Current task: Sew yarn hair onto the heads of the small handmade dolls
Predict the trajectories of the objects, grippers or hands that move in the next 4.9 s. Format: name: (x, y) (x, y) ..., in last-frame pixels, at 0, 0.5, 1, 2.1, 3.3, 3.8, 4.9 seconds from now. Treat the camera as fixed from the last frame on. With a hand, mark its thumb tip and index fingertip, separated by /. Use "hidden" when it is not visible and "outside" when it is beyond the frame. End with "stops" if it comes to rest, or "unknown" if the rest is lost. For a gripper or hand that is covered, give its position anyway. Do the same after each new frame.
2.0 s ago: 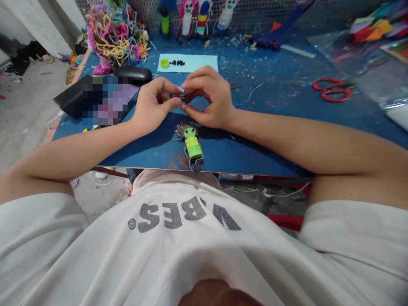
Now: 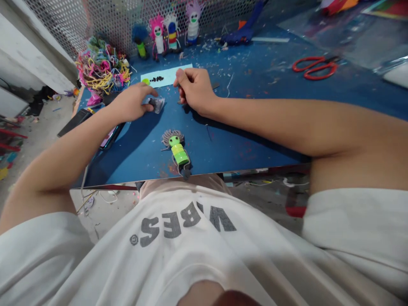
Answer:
green doll with gray yarn hair: (178, 152) (179, 150) (170, 146) (156, 137) (161, 134) (158, 131) (163, 126)
left hand: (156, 112)/(155, 98) (191, 161)/(179, 131) (193, 157)/(175, 141) (175, 139)/(168, 132) (174, 124)/(172, 129) (178, 129)/(170, 128) (175, 131)/(171, 130)
right hand: (176, 69)/(176, 86) (166, 83)/(175, 81) (167, 73)/(172, 62) (183, 131)/(180, 114) (183, 109)/(180, 114) (172, 123)/(182, 118) (175, 125)/(176, 105)

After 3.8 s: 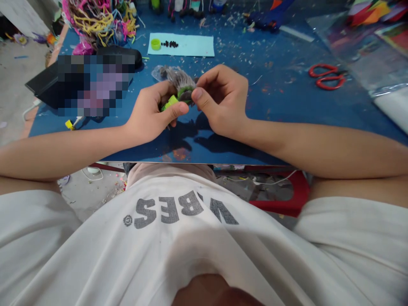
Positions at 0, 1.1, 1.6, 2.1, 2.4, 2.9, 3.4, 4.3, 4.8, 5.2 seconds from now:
green doll with gray yarn hair: (178, 98) (179, 95) (179, 96) (172, 101) (173, 108) (174, 110) (173, 110) (179, 109) stops
left hand: (195, 104)/(177, 104) (183, 109)/(178, 107) (191, 97)/(178, 106) (170, 104)/(173, 101) (170, 109)/(172, 97) (171, 113)/(168, 105) (172, 110)/(170, 102) (184, 111)/(173, 103) (178, 109)/(173, 100) (172, 108)/(173, 98)
right hand: (188, 95)/(194, 95) (187, 100)/(189, 78) (190, 102)/(182, 88) (192, 112)/(180, 88) (185, 134)/(177, 112) (185, 136)/(185, 111) (189, 132)/(178, 106) (183, 108)/(179, 98) (186, 102)/(176, 96) (194, 92)/(177, 94)

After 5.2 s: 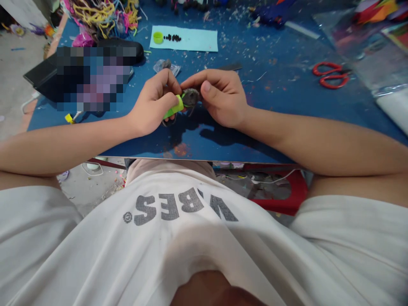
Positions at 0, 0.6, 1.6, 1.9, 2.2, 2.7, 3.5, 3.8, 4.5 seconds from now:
green doll with gray yarn hair: (180, 103) (182, 104) (183, 97) (180, 101) (177, 104) (177, 111) stops
left hand: (174, 103)/(175, 93) (180, 106)/(177, 97) (185, 95)/(176, 88) (183, 94)/(177, 88) (181, 97)/(177, 92) (179, 106)/(181, 99) (178, 106)/(182, 97) (178, 104)/(184, 97) (178, 102)/(183, 96)
right hand: (196, 87)/(179, 89) (189, 92)/(185, 92) (188, 89)/(183, 84) (194, 128)/(183, 98) (191, 135)/(182, 104) (192, 144)/(183, 116) (192, 144)/(185, 117) (206, 147)/(182, 111) (220, 132)/(186, 100)

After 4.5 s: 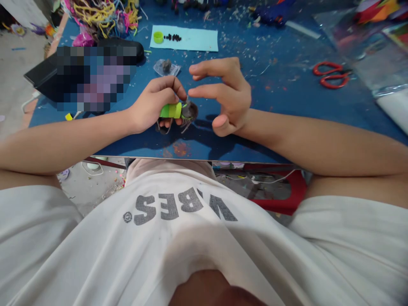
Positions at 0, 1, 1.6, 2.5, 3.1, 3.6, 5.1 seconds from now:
green doll with gray yarn hair: (177, 110) (176, 112) (175, 112) (173, 102) (172, 99) (171, 97) (182, 96)
left hand: (178, 101)/(183, 96) (179, 106)/(179, 97) (179, 106)/(178, 91) (173, 96)/(174, 85) (171, 92)/(169, 81) (171, 84)/(167, 80) (184, 87)/(179, 76)
right hand: (220, 132)/(186, 99) (203, 140)/(175, 114) (195, 146)/(175, 117) (197, 138)/(176, 109) (197, 132)/(177, 101) (198, 131)/(180, 97) (196, 79)/(188, 82)

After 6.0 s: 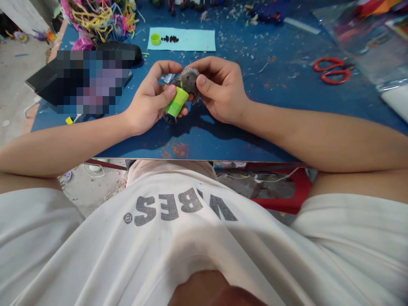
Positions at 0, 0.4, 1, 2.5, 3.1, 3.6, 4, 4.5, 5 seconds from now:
left hand: (186, 89)/(177, 74) (186, 89)/(178, 72) (184, 90)/(177, 75) (176, 75)/(174, 75) (176, 74)/(169, 79) (176, 71)/(163, 84) (177, 68)/(162, 88) (175, 80)/(166, 81) (185, 81)/(168, 82)
right hand: (193, 83)/(182, 75) (198, 84)/(194, 61) (192, 89)/(189, 71) (178, 108)/(182, 82) (177, 107)/(184, 87) (177, 110)/(183, 91) (176, 111)/(182, 97) (177, 109)/(182, 94) (172, 116)/(182, 95)

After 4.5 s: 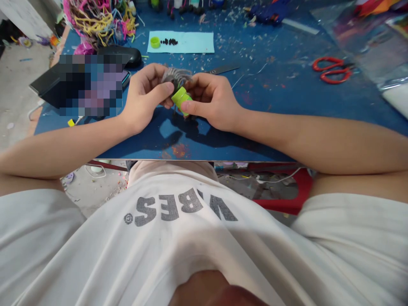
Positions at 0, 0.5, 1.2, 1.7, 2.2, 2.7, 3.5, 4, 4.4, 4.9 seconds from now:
left hand: (174, 83)/(165, 84) (183, 83)/(168, 84) (173, 90)/(170, 83) (171, 93)/(169, 68) (178, 87)/(170, 80) (178, 85)/(173, 77) (174, 73)/(170, 83) (168, 79)/(169, 81) (173, 85)/(168, 81) (173, 86)/(169, 82)
right hand: (176, 111)/(181, 96) (171, 117)/(182, 96) (172, 109)/(182, 93) stops

